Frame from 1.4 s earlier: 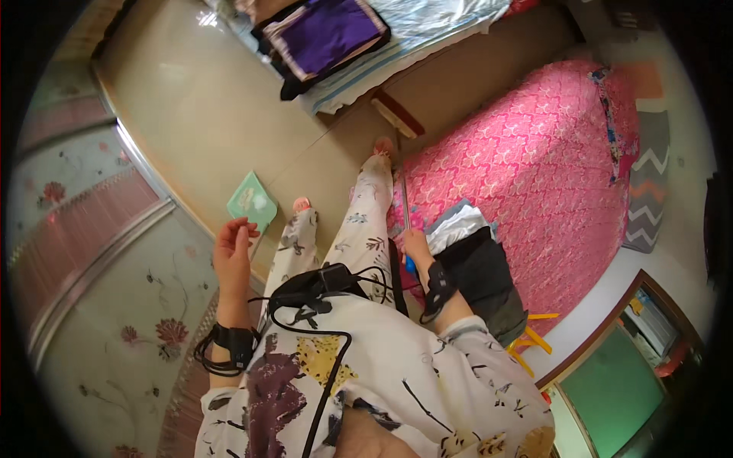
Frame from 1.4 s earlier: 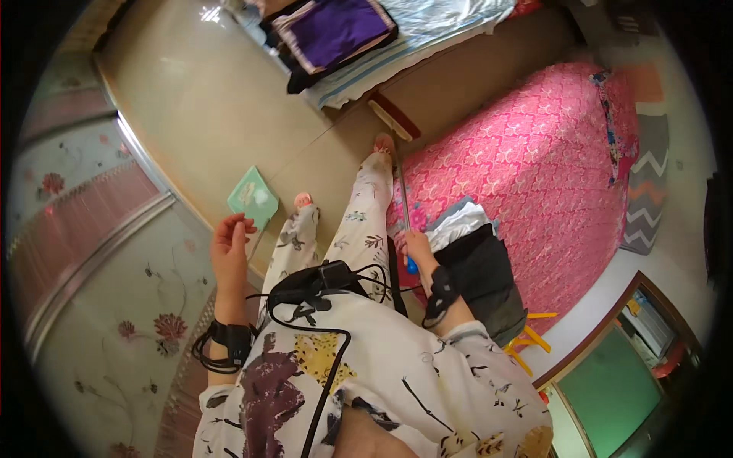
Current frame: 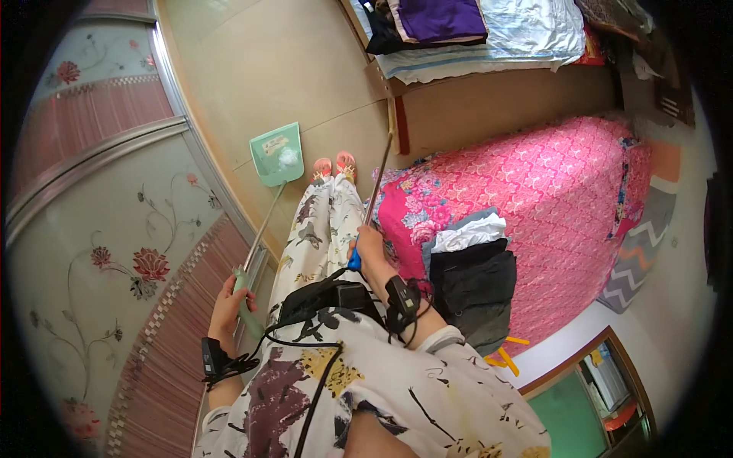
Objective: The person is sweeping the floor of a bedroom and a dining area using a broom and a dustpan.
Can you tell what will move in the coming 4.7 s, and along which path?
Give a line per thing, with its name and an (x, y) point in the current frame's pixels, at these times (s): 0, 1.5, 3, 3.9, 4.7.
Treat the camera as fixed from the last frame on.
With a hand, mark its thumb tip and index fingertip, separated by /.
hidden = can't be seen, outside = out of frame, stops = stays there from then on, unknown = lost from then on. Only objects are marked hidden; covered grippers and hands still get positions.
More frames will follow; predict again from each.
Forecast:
red-bristled broom with blue grip: (384, 164) (291, 168) (242, 59) (248, 190) (241, 152)
mint green long-handled dustpan: (277, 156) (264, 177) (263, 171) (293, 230) (323, 243)
left hand: (246, 291)/(243, 276) (228, 313)/(223, 295) (250, 298)/(251, 288) (338, 330)/(337, 322) (361, 325)/(362, 318)
right hand: (361, 226)/(355, 228) (280, 200)/(282, 208) (289, 92)/(296, 96) (298, 167)/(300, 167) (289, 146)/(295, 148)

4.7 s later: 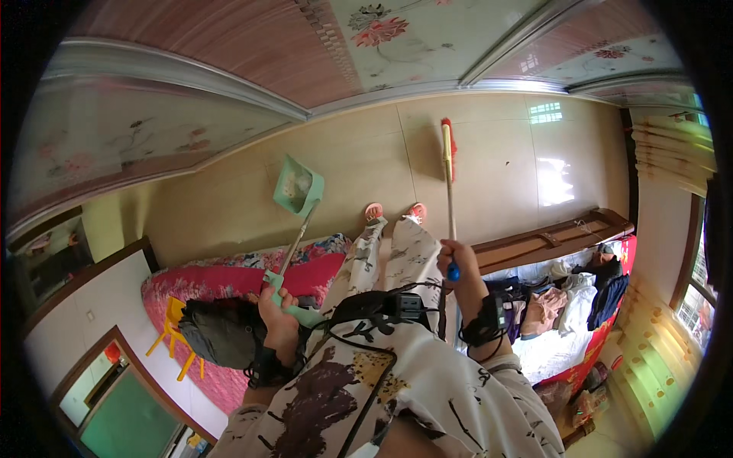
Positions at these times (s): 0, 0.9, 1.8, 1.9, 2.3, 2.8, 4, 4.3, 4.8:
red-bristled broom with blue grip: (450, 192) (488, 148) (529, 167) (546, 171) (525, 187) (489, 199) (579, 187) (578, 213) (603, 179)
mint green long-handled dustpan: (298, 187) (330, 175) (385, 140) (385, 142) (391, 132) (409, 119) (479, 120) (491, 115) (486, 135)
left hand: (271, 287)/(276, 285) (328, 271)/(332, 268) (392, 238)/(386, 223) (395, 241)/(388, 225) (408, 245)/(395, 227) (440, 240)/(428, 216) (519, 144)/(512, 135) (537, 123)/(531, 114) (521, 125)/(514, 118)
right hand: (446, 242)/(441, 243) (520, 184)/(515, 185) (547, 204)/(546, 207) (554, 206)/(552, 207) (534, 238)/(531, 239) (502, 226)/(506, 229) (561, 221)/(556, 223) (568, 230)/(566, 227) (598, 186)/(597, 192)

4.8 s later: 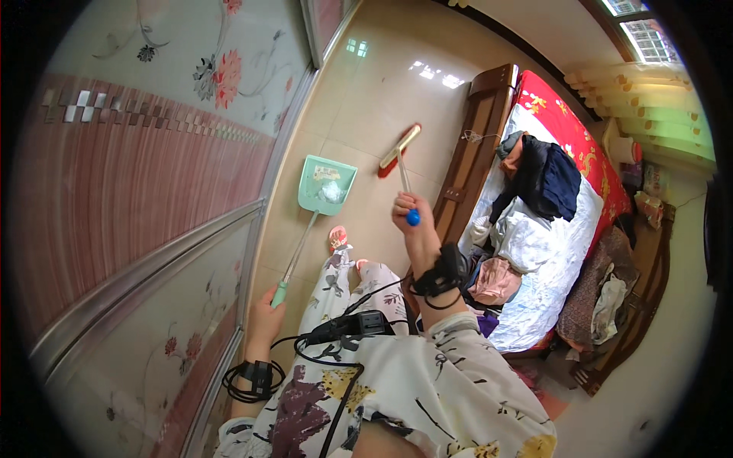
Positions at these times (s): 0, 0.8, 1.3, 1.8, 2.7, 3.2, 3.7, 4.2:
red-bristled broom with blue grip: (403, 172) (452, 113) (469, 81) (514, 25) (537, 47) (564, 79) (537, 30) (578, 66)
left hand: (281, 305)/(278, 290) (289, 265)/(264, 263) (429, 166)/(411, 157) (467, 42)/(457, 41) (544, 18)/(534, 21) (554, 23)/(548, 29) (550, 5)/(546, 11) (556, 4)/(554, 9)
right hand: (404, 192)/(409, 199) (454, 150)/(463, 155) (474, 111)/(483, 115) (511, 49)/(515, 52) (535, 59)/(540, 62) (551, 79)/(551, 78) (544, 47)/(550, 51) (569, 69)/(572, 70)

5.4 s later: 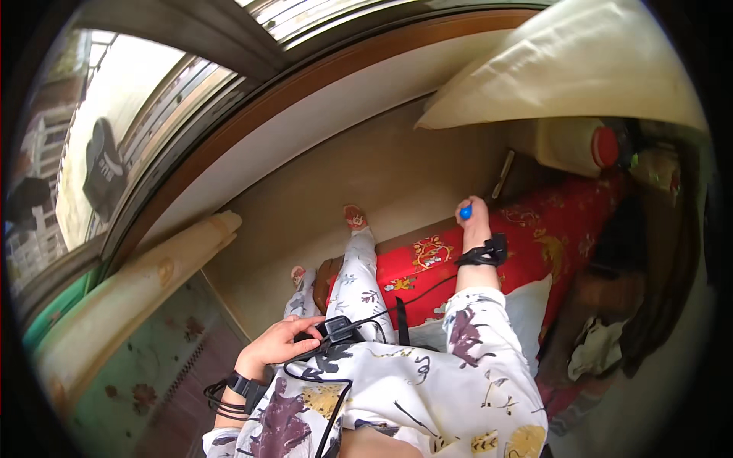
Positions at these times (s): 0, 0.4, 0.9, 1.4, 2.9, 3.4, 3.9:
red-bristled broom with blue grip: (493, 192) (412, 170) (288, 257) (245, 289) (210, 328) (225, 330) (222, 308)
left hand: (317, 345)/(323, 320) (308, 356)/(312, 332) (290, 377)/(291, 354) (275, 395)/(266, 380) (275, 405)/(273, 399) (282, 407)/(282, 401) (290, 411)/(291, 405)
right hand: (462, 196)/(464, 202) (401, 220)/(400, 223) (324, 295)/(328, 301) (280, 305)/(283, 311) (227, 330)/(227, 331) (250, 337)/(252, 338) (255, 320)/(252, 320)

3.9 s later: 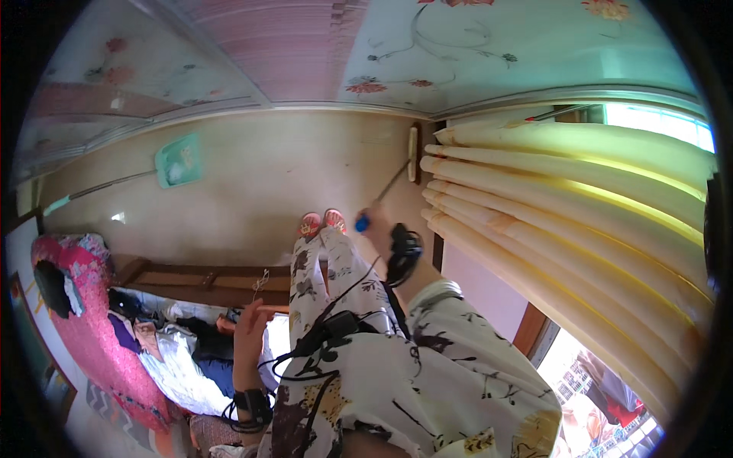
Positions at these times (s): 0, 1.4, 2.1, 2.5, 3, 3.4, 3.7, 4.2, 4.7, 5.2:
red-bristled broom with blue grip: (395, 180) (274, 183) (333, 217) (216, 208) (229, 175) (228, 203) (246, 222) (201, 198) (207, 192) (208, 196)
left hand: (263, 315)/(262, 303) (151, 283)/(155, 275) (123, 260)/(128, 253) (75, 215)/(78, 212) (51, 199)/(60, 197) (56, 186)/(63, 183) (62, 183)/(66, 180) (64, 192)/(69, 188) (64, 196)/(71, 192) (71, 183)/(78, 178)
right hand: (360, 221)/(362, 218) (279, 239)/(279, 249) (288, 246)/(288, 252) (214, 257)/(211, 267) (229, 246)/(236, 251) (224, 285)/(222, 297) (227, 250)/(221, 257) (198, 252)/(199, 263) (215, 264)/(222, 271) (190, 237)/(188, 244)

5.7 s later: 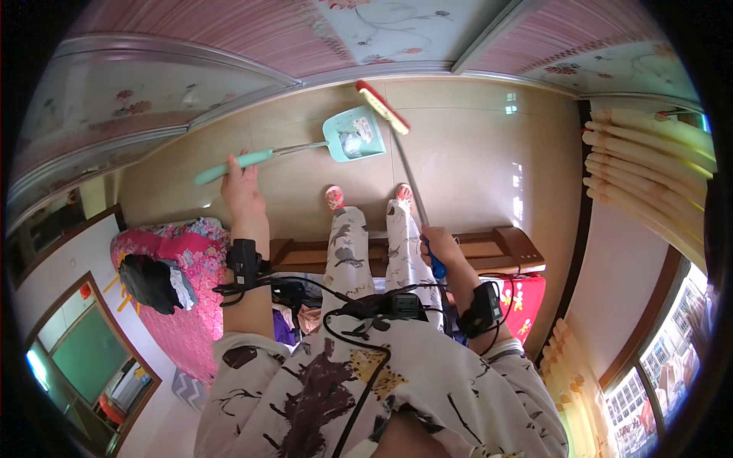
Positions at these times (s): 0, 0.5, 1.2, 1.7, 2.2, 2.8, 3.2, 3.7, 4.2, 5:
red-bristled broom with blue grip: (404, 160) (357, 175) (303, 140) (364, 167) (314, 184) (388, 193) (403, 233) (292, 217) (258, 196) (241, 216)
mint green long-handled dustpan: (353, 134) (348, 138) (299, 163) (309, 150) (311, 152) (312, 151) (315, 151) (290, 159) (281, 163) (284, 166)
left hand: (229, 158)/(234, 156) (213, 186)/(223, 181) (177, 253)/(187, 248) (173, 230)/(182, 223) (166, 203)/(158, 208) (185, 207)/(174, 209) (190, 222)/(182, 218) (165, 226)/(158, 222) (166, 230)/(159, 227) (172, 240)/(167, 239)
right hand: (422, 224)/(421, 239) (390, 243)/(395, 257) (353, 173)/(367, 177) (395, 238)/(397, 249) (300, 238)/(304, 240) (365, 246)/(362, 254) (364, 250)/(361, 252) (277, 257)/(276, 268) (266, 241)/(266, 252) (260, 269)/(260, 278)

